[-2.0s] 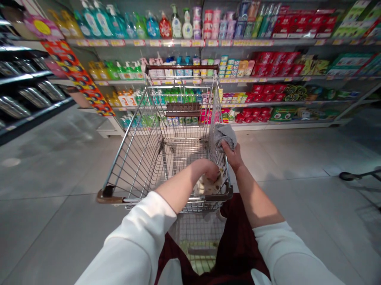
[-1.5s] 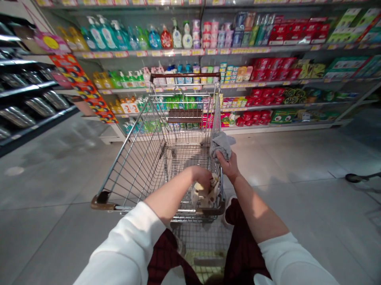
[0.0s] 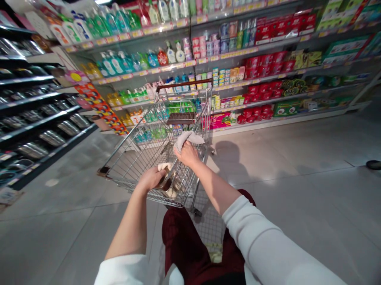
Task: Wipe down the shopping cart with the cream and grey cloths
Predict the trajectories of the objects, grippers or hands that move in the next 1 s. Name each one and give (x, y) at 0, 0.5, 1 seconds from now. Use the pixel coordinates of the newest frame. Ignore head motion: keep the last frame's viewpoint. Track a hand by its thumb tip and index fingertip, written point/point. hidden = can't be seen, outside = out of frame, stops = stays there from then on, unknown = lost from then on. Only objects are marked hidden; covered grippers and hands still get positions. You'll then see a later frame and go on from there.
cream cloth: (168, 178) (166, 178) (167, 189)
left hand: (165, 171)/(165, 177) (162, 171)/(162, 175) (164, 180)/(161, 184)
right hand: (174, 149)/(178, 145) (170, 152)/(174, 145) (170, 160)/(172, 154)

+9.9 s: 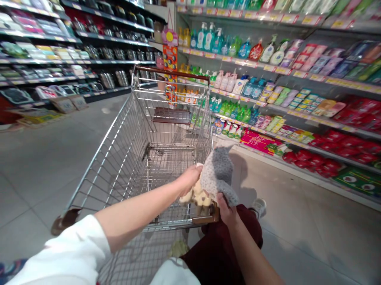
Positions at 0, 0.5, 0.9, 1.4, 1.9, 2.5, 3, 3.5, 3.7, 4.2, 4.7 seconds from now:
metal shopping cart: (162, 154) (162, 154) (162, 154) (162, 154) (159, 156) (164, 158) (167, 155) (176, 148) (184, 144) (201, 141) (221, 141)
cream cloth: (198, 193) (197, 189) (197, 185) (199, 181) (202, 187) (171, 202) (172, 199) (184, 188) (191, 182) (208, 178) (227, 175)
grey cloth: (218, 174) (212, 155) (215, 163) (210, 146) (209, 149) (211, 148) (212, 151) (220, 149) (225, 147) (239, 149) (260, 175)
right hand: (216, 196)/(212, 191) (214, 162)/(210, 161) (214, 173)/(211, 172) (209, 151)/(213, 158) (209, 151)/(209, 155) (207, 153)/(204, 153) (209, 154)/(205, 156) (217, 152)/(214, 152) (222, 150)/(220, 152) (239, 151)/(235, 153) (238, 173)/(242, 179)

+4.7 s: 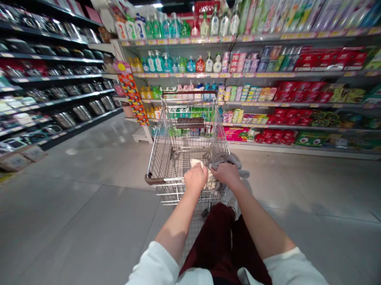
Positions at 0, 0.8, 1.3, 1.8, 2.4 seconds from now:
metal shopping cart: (189, 146) (203, 140) (210, 141) (214, 140) (222, 149)
cream cloth: (204, 173) (212, 162) (223, 168) (226, 168) (226, 174)
grey cloth: (229, 162) (240, 160) (243, 158) (243, 156) (253, 170)
left hand: (204, 167)/(200, 169) (217, 160)/(213, 162) (220, 158)/(216, 161) (222, 158)/(217, 161) (226, 163)/(226, 164)
right hand: (212, 167)/(218, 171) (224, 162)/(228, 163) (227, 160)/(232, 161) (229, 161)/(234, 161) (247, 171)/(252, 175)

